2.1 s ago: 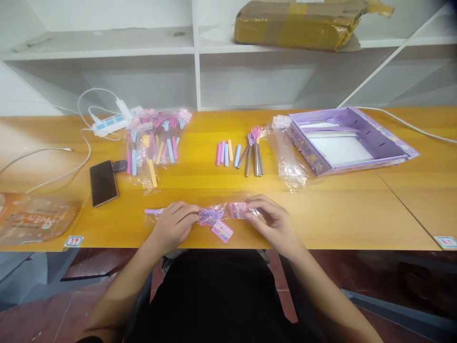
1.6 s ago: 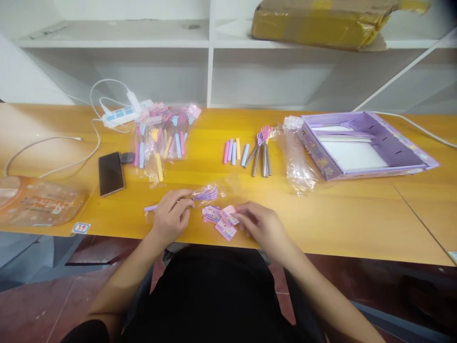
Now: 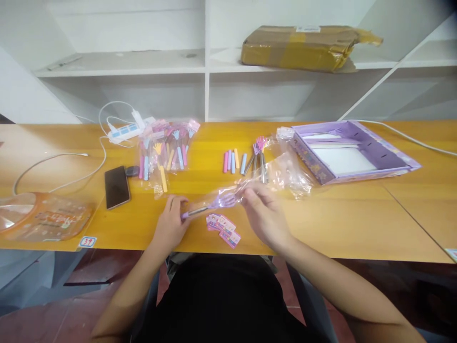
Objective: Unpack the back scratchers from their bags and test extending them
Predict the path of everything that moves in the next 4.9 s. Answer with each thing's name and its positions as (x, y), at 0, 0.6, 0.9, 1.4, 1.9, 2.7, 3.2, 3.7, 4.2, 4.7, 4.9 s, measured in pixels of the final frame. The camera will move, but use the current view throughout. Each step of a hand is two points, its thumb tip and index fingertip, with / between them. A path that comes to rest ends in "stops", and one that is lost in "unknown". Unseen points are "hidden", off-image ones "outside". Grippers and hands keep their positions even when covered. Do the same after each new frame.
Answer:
purple back scratcher: (211, 205) (209, 203) (210, 205) (212, 194) (272, 255) (297, 273) (280, 292) (376, 182) (263, 154) stops
purple handle grip: (186, 215) (184, 213) (185, 213) (190, 207) (230, 249) (241, 250) (222, 270) (174, 201) (209, 161) (220, 153) (228, 164)
clear plastic bag: (246, 186) (300, 159) (290, 166) (300, 166) (300, 166) (300, 166) (300, 166) (300, 166) hidden hidden hidden
left hand: (187, 209)/(187, 203) (184, 213)/(184, 201) (184, 213)/(185, 201) (193, 212)/(195, 209) (231, 255)/(221, 252) (230, 247)/(232, 245) (219, 254)/(214, 266) (171, 203)/(169, 207) (213, 154)/(211, 155) (221, 153)/(217, 149) (228, 157)/(225, 151)
right hand: (248, 188)/(241, 194) (299, 135)/(297, 130) (276, 141)/(281, 129) (266, 165)/(265, 161) (236, 242)/(255, 259) (257, 256)/(278, 272) (243, 286)/(263, 288) (323, 174)/(324, 195) (263, 155)/(267, 157) (256, 160)/(260, 160) (257, 161)/(259, 162)

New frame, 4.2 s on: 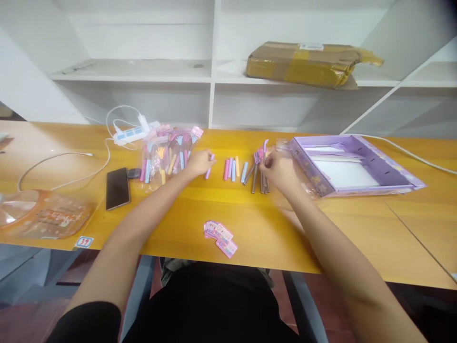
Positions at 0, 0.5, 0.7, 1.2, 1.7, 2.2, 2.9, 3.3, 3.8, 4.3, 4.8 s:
purple handle grip: (209, 168) (220, 161) (228, 172) stops
blue back scratcher: hidden hidden hidden hidden hidden (173, 146) (205, 225) stops
clear plastic bag: hidden hidden hidden hidden hidden (178, 137) (201, 222) stops
pink label card: hidden hidden hidden hidden hidden hidden (225, 216) (223, 221) (224, 226) (227, 232) (229, 234)
left hand: (214, 161)/(212, 161) (222, 160)/(218, 156) (229, 164)/(226, 158) (194, 143)/(191, 138) (188, 147)/(181, 135) (196, 131)/(194, 112) (225, 233)/(230, 216) (217, 234)/(225, 231) (217, 237)/(223, 233) (215, 240)/(226, 239) (219, 240)/(224, 235)
right hand: (263, 164)/(268, 167) (257, 168)/(260, 169) (257, 170)/(260, 170) (263, 165)/(266, 171) (264, 165)/(270, 171) (267, 157)/(274, 164) (234, 221)/(237, 207) (238, 224)/(234, 220) (243, 229)/(240, 225) (239, 226)/(236, 225) (238, 239)/(234, 235)

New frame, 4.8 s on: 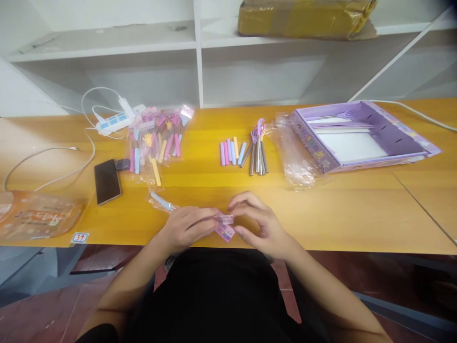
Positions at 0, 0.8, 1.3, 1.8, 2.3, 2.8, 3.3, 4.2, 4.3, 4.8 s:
blue back scratcher: (196, 215) (197, 227) (209, 206) (207, 203) (196, 188) (270, 266) (267, 198) (264, 147) stops
blue handle grip: (161, 201) (155, 208) (185, 208) (183, 207) (177, 198) (230, 254) (144, 189) (217, 156) stops
clear plastic bag: (187, 212) (177, 217) (236, 206) (396, 86) (304, 150) (299, 153) (299, 153) hidden hidden hidden
left hand: (213, 227)/(218, 223) (218, 226)/(209, 222) (183, 208)/(187, 210) (188, 208)/(188, 206) (180, 199)/(182, 203) (231, 257)/(222, 255) (155, 194)/(153, 203) (195, 158)/(198, 150) (184, 159)/(189, 152) (181, 144)/(174, 138)
right hand: (232, 225)/(227, 222) (219, 227)/(212, 205) (280, 198)/(269, 193) (404, 17)/(396, 22) (288, 119)/(295, 111) (228, 258)/(243, 268) unknown

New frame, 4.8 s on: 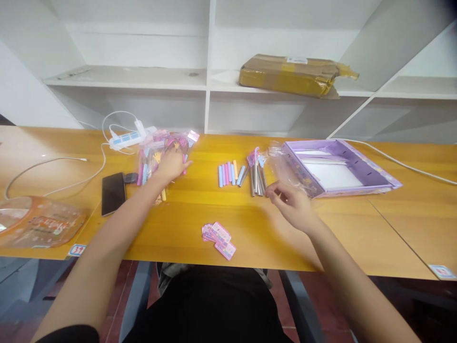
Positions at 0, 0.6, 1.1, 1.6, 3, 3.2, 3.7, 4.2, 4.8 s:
pink back scratcher: (179, 152) (206, 179) (206, 235) (204, 235) (207, 234) (208, 234) (208, 235) (207, 232) (204, 238)
clear plastic bag: (181, 150) (213, 174) (203, 233) (199, 232) (200, 232) (202, 231) (204, 232) (201, 229) (187, 234)
pink label card: (193, 136) (242, 160) (246, 231) (238, 232) (241, 234) (238, 231) (239, 232) (236, 229) (232, 237)
left hand: (187, 163)/(182, 157) (188, 186)/(197, 173) (215, 246)/(214, 222) (216, 242)/(206, 234) (215, 241)/(206, 237) (216, 243)/(206, 239) (215, 239)/(207, 239) (217, 238)/(209, 232) (228, 239)/(229, 226)
right hand: (267, 192)/(265, 196) (266, 214)/(263, 203) (236, 228)/(235, 221) (249, 227)/(242, 234) (251, 231)/(253, 240) (250, 231)/(246, 233) (252, 230)/(246, 229) (250, 232)/(243, 232) (245, 239)/(236, 239)

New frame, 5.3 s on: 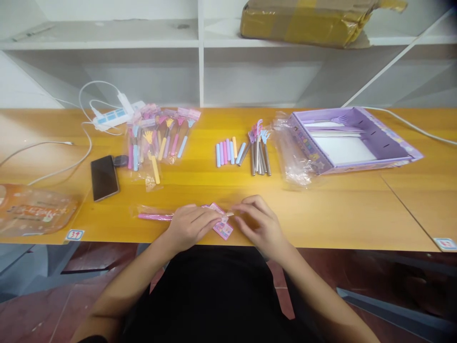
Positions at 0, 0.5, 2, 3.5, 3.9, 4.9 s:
pink back scratcher: (193, 218) (181, 215) (204, 189) (160, 183) (158, 201) (174, 189)
pink handle grip: (154, 217) (139, 220) (184, 199) (167, 214) (163, 218) (167, 207)
clear plastic bag: (179, 215) (171, 214) (218, 176) (136, 139) (132, 84) hidden
pink label card: (225, 216) (240, 210) (223, 214) stops
left hand: (218, 220)/(221, 217) (202, 207)/(204, 206) (180, 205)/(180, 203) (173, 232)/(174, 222) (170, 222)/(174, 225) (169, 208)/(175, 213)
right hand: (237, 218)/(231, 212) (241, 211)/(239, 213) (243, 160)/(241, 158) (110, 88)/(106, 68) unknown

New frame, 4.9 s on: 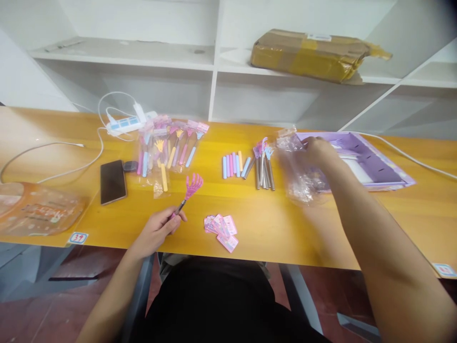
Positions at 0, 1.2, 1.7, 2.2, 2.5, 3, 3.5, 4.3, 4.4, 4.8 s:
pink back scratcher: (186, 197) (257, 276) (299, 288) (280, 184) (276, 161) (272, 164) (277, 164) stops
pink handle grip: (175, 214) (221, 262) (213, 264) (190, 180) (214, 168) (218, 166) stops
bagged blue back scratcher: (193, 150) (193, 150) (193, 150) (193, 150) (193, 150) (193, 150) (200, 143) (243, 224) stops
left hand: (179, 215)/(183, 221) (220, 260)/(217, 263) (205, 260)/(207, 260) (199, 169)/(193, 177) (215, 155)/(211, 150) (191, 152)/(193, 146) (194, 156)/(189, 134) (188, 232)/(206, 220) (186, 228)/(202, 216) (185, 227)/(199, 221)

